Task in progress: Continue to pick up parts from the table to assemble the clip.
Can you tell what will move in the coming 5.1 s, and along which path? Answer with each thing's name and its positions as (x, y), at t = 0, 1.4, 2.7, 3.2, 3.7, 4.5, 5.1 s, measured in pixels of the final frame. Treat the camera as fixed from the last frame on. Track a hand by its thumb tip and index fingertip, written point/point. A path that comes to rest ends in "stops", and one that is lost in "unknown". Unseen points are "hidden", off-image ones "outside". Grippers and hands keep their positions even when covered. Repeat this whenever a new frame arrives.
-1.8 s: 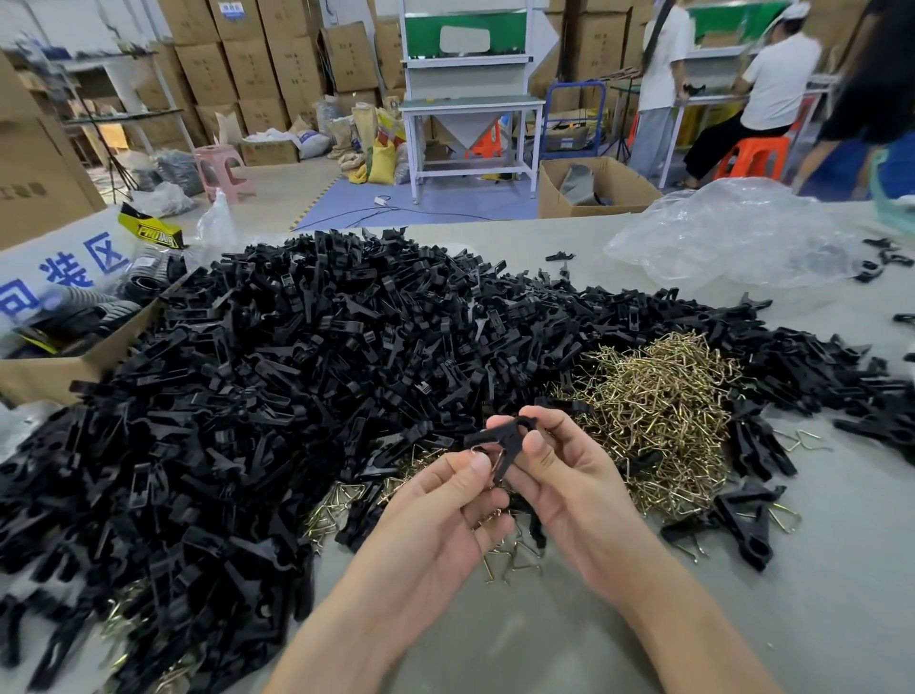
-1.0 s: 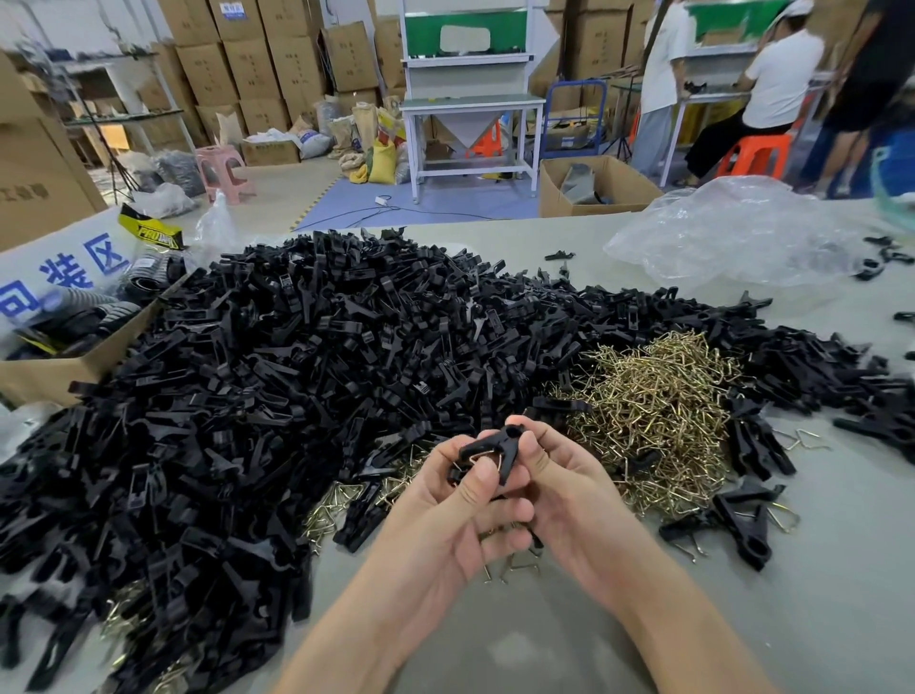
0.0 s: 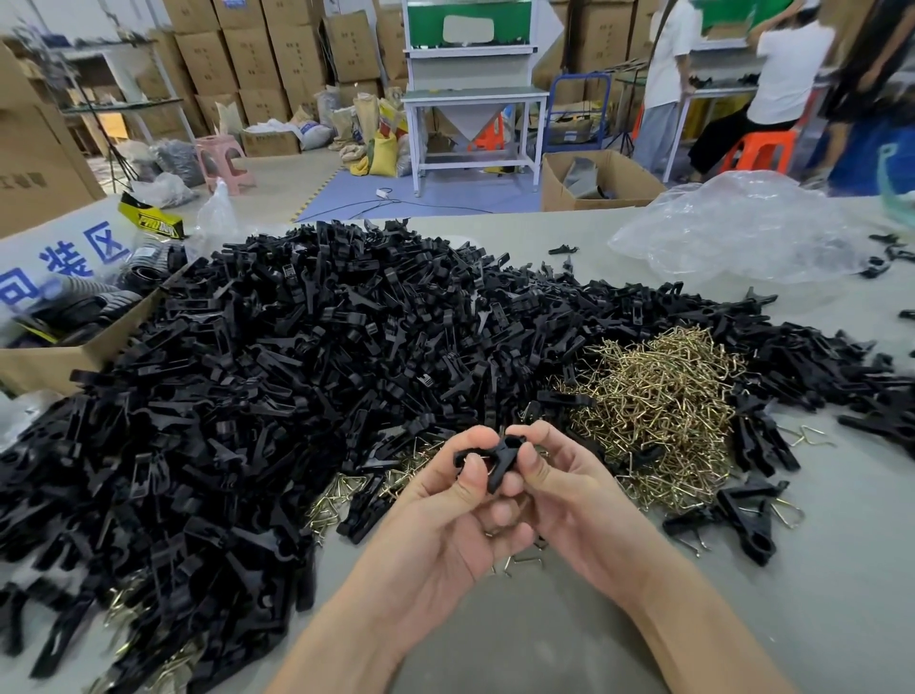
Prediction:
black plastic clip: (497, 455) (501, 453) (517, 432) (515, 431) (508, 435) (561, 401) (578, 393)
brass wire spring: hidden (487, 478) (484, 454) (496, 463) (491, 455) (496, 452) (524, 366)
left hand: (500, 468)/(505, 442) (471, 448)/(505, 432) (487, 448)/(482, 465) (497, 453)/(509, 467) (487, 448)/(499, 462) (488, 449)/(490, 485) (517, 355)/(518, 372)
right hand: (512, 453)/(499, 438) (512, 465)/(502, 443) (538, 435)/(527, 414) (533, 429)/(505, 413) (529, 430)/(517, 409) (580, 410)/(573, 387) (601, 402)/(591, 383)

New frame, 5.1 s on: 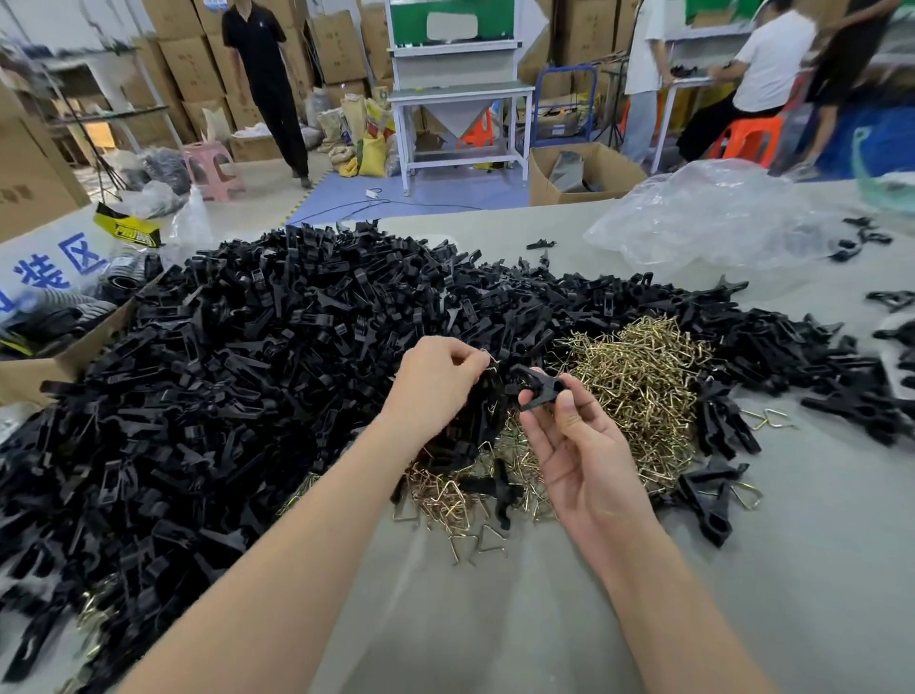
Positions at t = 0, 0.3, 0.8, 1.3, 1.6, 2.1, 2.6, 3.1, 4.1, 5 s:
black plastic clip: (538, 385) (546, 384) (562, 386) (559, 389) (523, 400) (493, 418) (484, 419) (481, 421) (475, 435) (484, 438)
left hand: (483, 350)/(485, 367) (496, 429)/(509, 411) (474, 460)/(499, 433) (465, 428)/(479, 427) (474, 437)/(473, 412) (472, 445)/(456, 437) (466, 440)/(451, 427) (468, 441)/(454, 433) (498, 455)/(501, 409) (492, 464)/(487, 431)
right hand: (557, 393)/(551, 375) (561, 393)/(556, 376) (558, 396)/(536, 373) (552, 400)/(528, 378) (539, 396)/(526, 375) (512, 409)/(493, 388) (505, 409)/(489, 386) (500, 414)/(481, 396) (480, 428)/(451, 408) (500, 424)/(484, 409)

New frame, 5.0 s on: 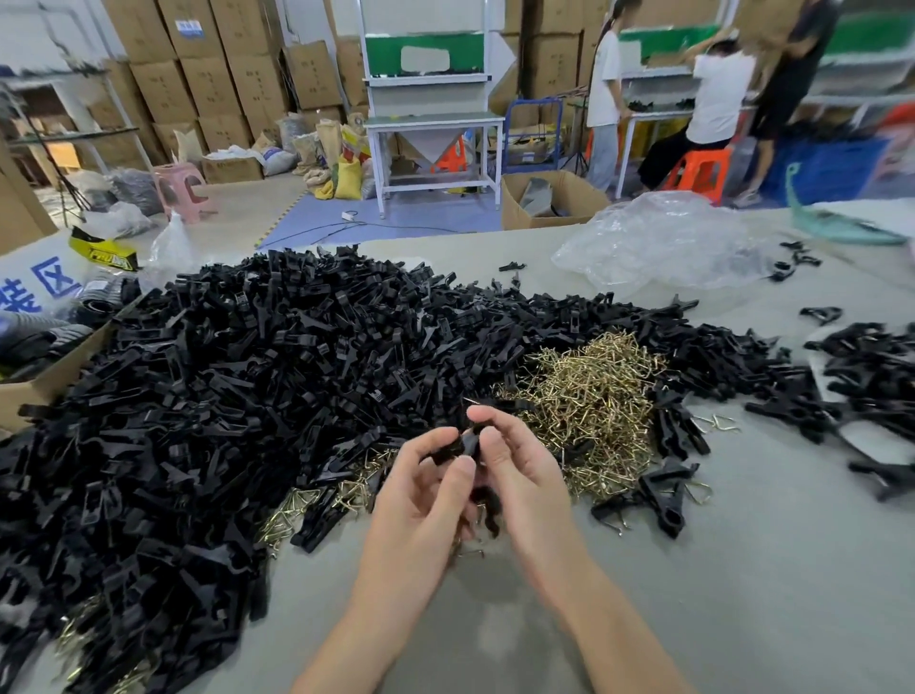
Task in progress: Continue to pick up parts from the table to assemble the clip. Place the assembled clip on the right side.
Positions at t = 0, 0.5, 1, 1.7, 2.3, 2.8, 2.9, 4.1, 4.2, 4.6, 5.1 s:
black plastic clip half: hidden hidden hidden (436, 455) (436, 470) (441, 423) (438, 425) (451, 445) (454, 456) (462, 418) (446, 440)
black plastic clip half: hidden hidden hidden hidden hidden (399, 435) (403, 436) (427, 441) (429, 446) (416, 435) (427, 436)
left hand: (472, 467)/(467, 437) (858, 414)/(837, 441) (718, 468)/(709, 435) (384, 470)/(367, 431) (383, 440)/(371, 413) (408, 442)/(422, 424) (414, 442)/(431, 423) (441, 448)/(457, 427) (443, 455)/(462, 433) (430, 447)/(444, 419) (424, 452)/(422, 434)
right hand: (479, 431)/(464, 417) (875, 421)/(882, 383) (844, 478)/(860, 433) (439, 458)/(433, 432) (420, 483)/(419, 448) (442, 436)/(447, 416) (431, 453)/(438, 422) (464, 428)/(438, 417) (465, 431)/(432, 423) (463, 426)/(447, 409) (449, 438)/(435, 403)

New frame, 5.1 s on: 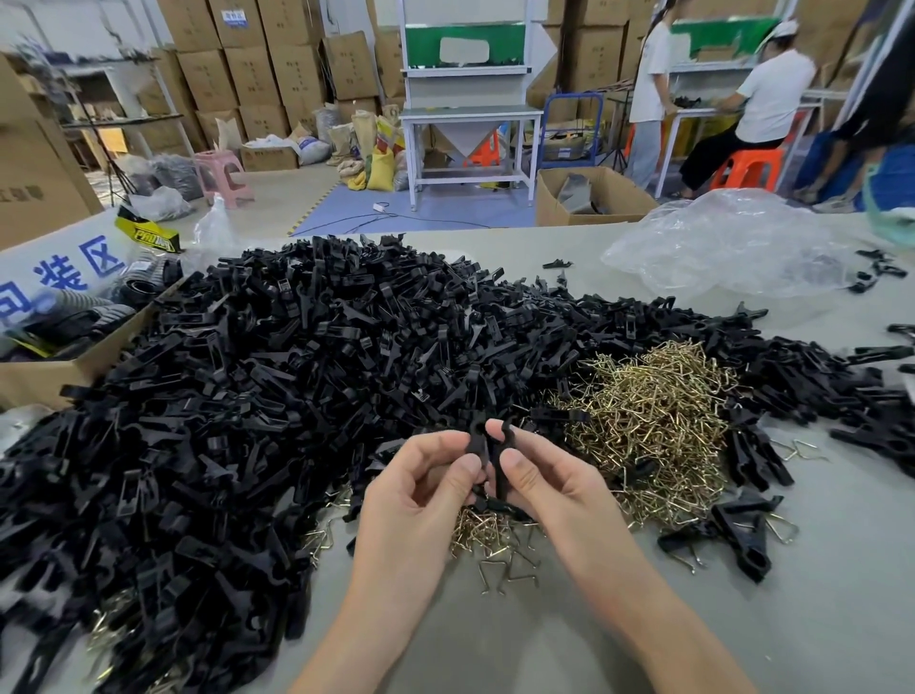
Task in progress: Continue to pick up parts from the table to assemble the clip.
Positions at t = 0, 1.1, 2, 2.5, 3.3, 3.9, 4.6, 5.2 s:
black plastic clip half: (500, 455) (501, 465) (548, 427) (516, 445) (493, 459) (512, 495) (514, 504) (487, 452)
black plastic clip half: (478, 448) (491, 461) (538, 420) (504, 438) (481, 453) (502, 492) (504, 505) (480, 451)
left hand: (474, 466)/(473, 446) (480, 472)/(492, 454) (485, 483)/(478, 475) (477, 471)/(482, 484) (476, 473)/(474, 490) (528, 500)/(536, 475) (528, 521)/(549, 494) (470, 461)/(482, 441)
right hand: (504, 454)/(489, 414) (497, 457)/(484, 425) (567, 420)/(549, 406) (532, 435)/(508, 417) (506, 444)/(488, 430) (513, 450)/(491, 460) (523, 462)/(497, 470) (483, 453)/(469, 420)

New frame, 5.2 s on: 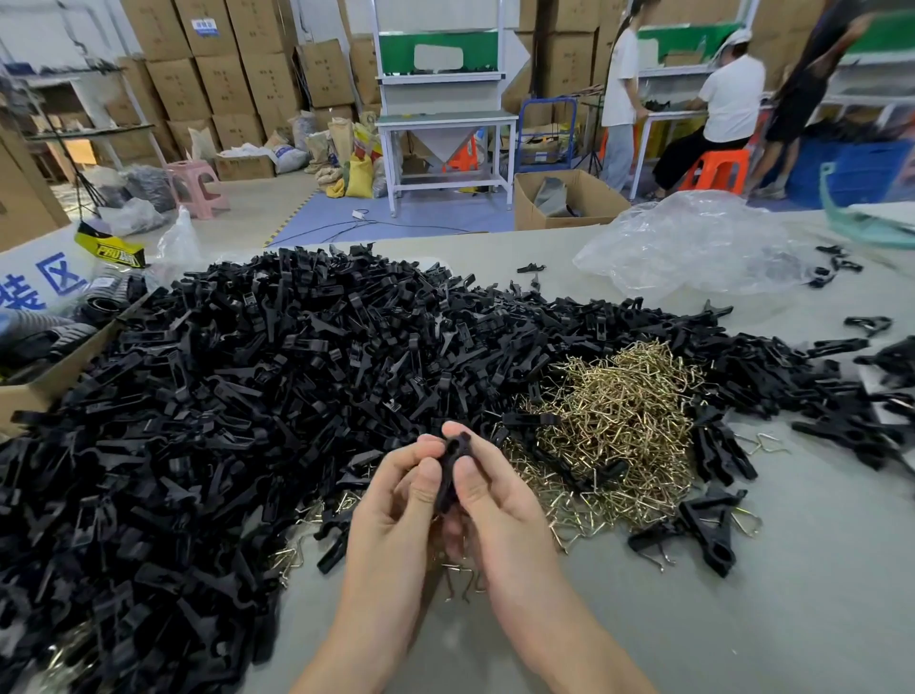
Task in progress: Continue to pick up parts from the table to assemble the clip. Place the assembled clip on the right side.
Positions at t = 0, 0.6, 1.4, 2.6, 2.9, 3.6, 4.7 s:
black plastic clip half: (455, 461) (675, 430) hidden hidden hidden hidden hidden
black plastic clip half: (448, 461) (662, 434) hidden hidden hidden hidden hidden
black plastic clip half: hidden hidden hidden (448, 455) (440, 465) (496, 433) (453, 453)
left hand: (436, 472)/(450, 450) (652, 465)/(656, 478) (588, 514)/(541, 474) (430, 473)/(436, 454) (421, 466)/(421, 414) (364, 461)/(353, 444) (394, 450)/(397, 429)
right hand: (450, 462)/(436, 430) (669, 437)/(654, 403) (729, 468)/(732, 430) (452, 459)/(441, 428) (435, 475)/(447, 467) (493, 437)/(495, 422) (451, 455)/(442, 434)

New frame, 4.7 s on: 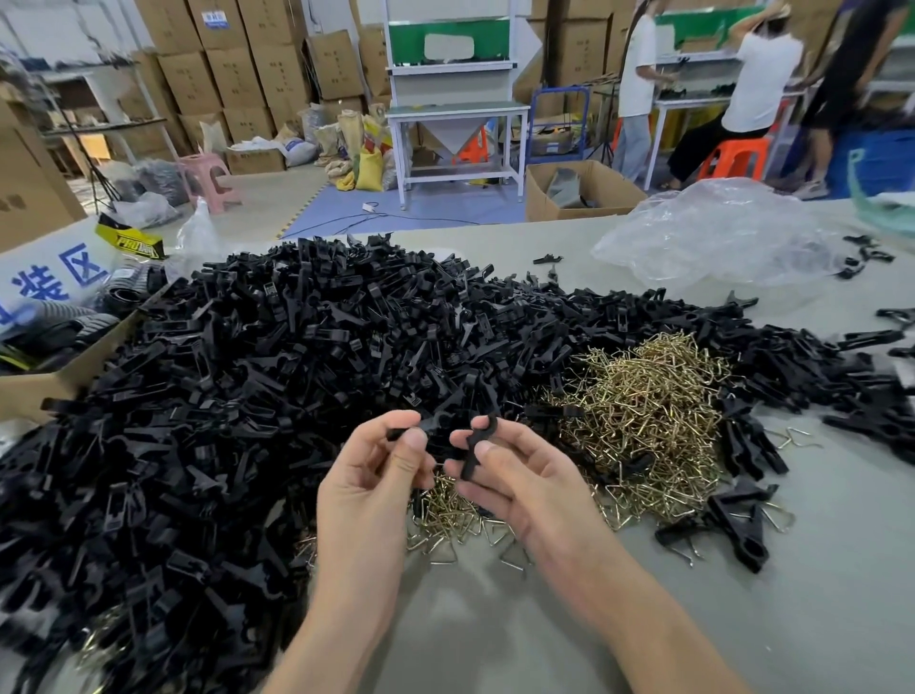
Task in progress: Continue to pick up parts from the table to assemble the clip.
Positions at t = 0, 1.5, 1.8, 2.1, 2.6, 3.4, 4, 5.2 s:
black plastic clip half: (478, 444) (480, 452) (526, 420) (526, 421) (526, 421) (505, 430) (467, 469) (473, 471)
black plastic clip half: (417, 438) (468, 451) (516, 410) (516, 411) (516, 411) (494, 423) (453, 465) (454, 476)
left hand: (420, 440)/(422, 419) (448, 463)/(468, 430) (454, 508)/(447, 479) (434, 494)/(435, 494) (450, 507)/(445, 494) (405, 454)/(413, 431) (395, 484)/(421, 458) (422, 463)/(442, 450)
right hand: (476, 445)/(466, 425) (481, 448)/(484, 422) (536, 421)/(525, 386) (535, 419)/(527, 388) (534, 416)/(526, 385) (512, 428)/(497, 401) (468, 457)/(450, 431) (477, 454)/(456, 445)

